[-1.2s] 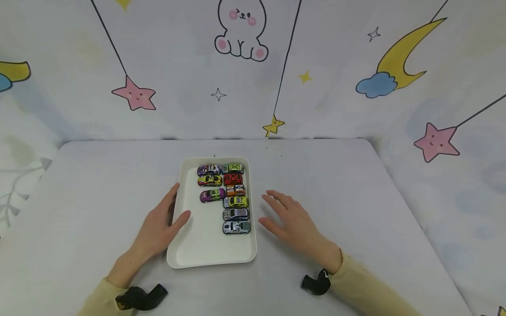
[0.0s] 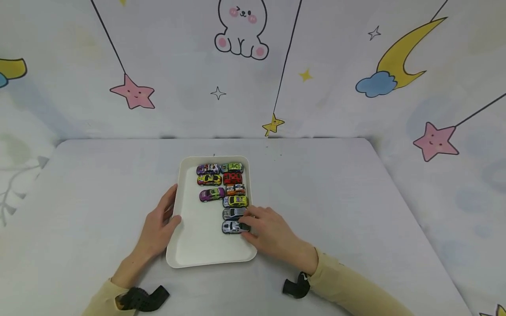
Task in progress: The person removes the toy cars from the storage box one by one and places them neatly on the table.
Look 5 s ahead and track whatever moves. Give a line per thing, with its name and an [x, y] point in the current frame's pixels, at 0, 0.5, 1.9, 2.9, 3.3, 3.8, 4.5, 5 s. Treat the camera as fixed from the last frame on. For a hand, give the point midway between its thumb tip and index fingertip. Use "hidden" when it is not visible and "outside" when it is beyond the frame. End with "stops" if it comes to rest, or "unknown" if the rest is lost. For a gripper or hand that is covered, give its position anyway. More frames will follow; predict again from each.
white and blue toy car: [236, 227] [235, 230] [270, 187] [276, 175] stops
right hand: [241, 231] [240, 234] [272, 189] [280, 177] [282, 173] [284, 169] [278, 174] [252, 199]

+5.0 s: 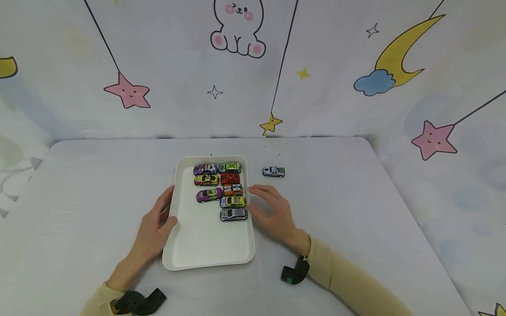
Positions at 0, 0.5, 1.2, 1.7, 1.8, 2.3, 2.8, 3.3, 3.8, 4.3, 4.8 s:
silver-gray toy car: [233, 214] [233, 215] [230, 219] [229, 223] [229, 224] [228, 223] [228, 221] [232, 213] [239, 207] [249, 199] [258, 191]
right hand: [250, 199] [231, 217] [230, 223] [229, 225] [230, 226] [228, 226] [228, 224] [232, 215] [239, 209] [249, 199] [260, 192]

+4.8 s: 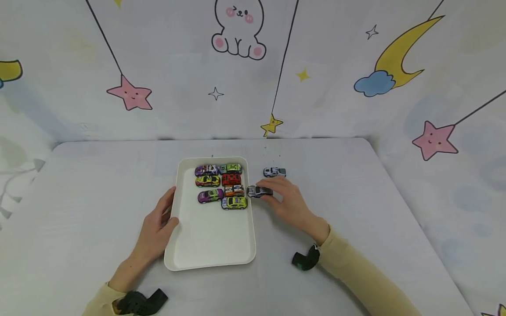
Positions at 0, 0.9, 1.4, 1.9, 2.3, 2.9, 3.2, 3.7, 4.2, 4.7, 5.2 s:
silver-gray toy car: [259, 191] [274, 185] stops
right hand: [261, 193] [275, 185] [277, 184] [280, 182] [282, 182] [283, 181] [284, 180] [278, 183] [251, 199] [234, 203] [230, 203]

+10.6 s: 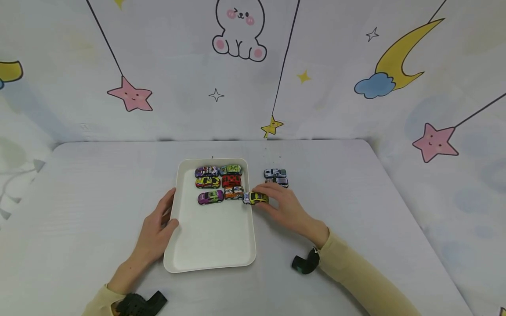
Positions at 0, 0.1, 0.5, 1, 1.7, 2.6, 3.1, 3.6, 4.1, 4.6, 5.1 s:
yellow and white toy car: [256, 198] [257, 197] [265, 196] [272, 196] [276, 194] [278, 192] stops
right hand: [255, 200] [257, 199] [266, 198] [272, 198] [276, 196] [283, 192] [284, 191] [285, 191] [284, 190] [267, 188] [243, 191]

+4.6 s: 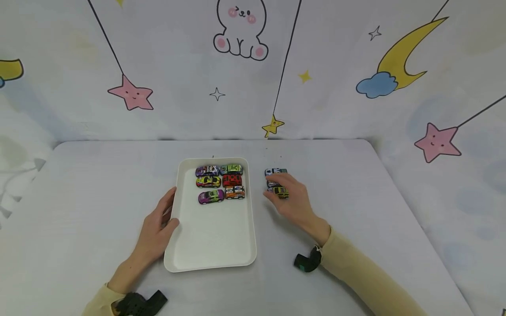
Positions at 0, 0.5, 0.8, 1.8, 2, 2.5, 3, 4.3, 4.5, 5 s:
right hand: [267, 187] [244, 190] [240, 191] [232, 191] [232, 193] [232, 195] stops

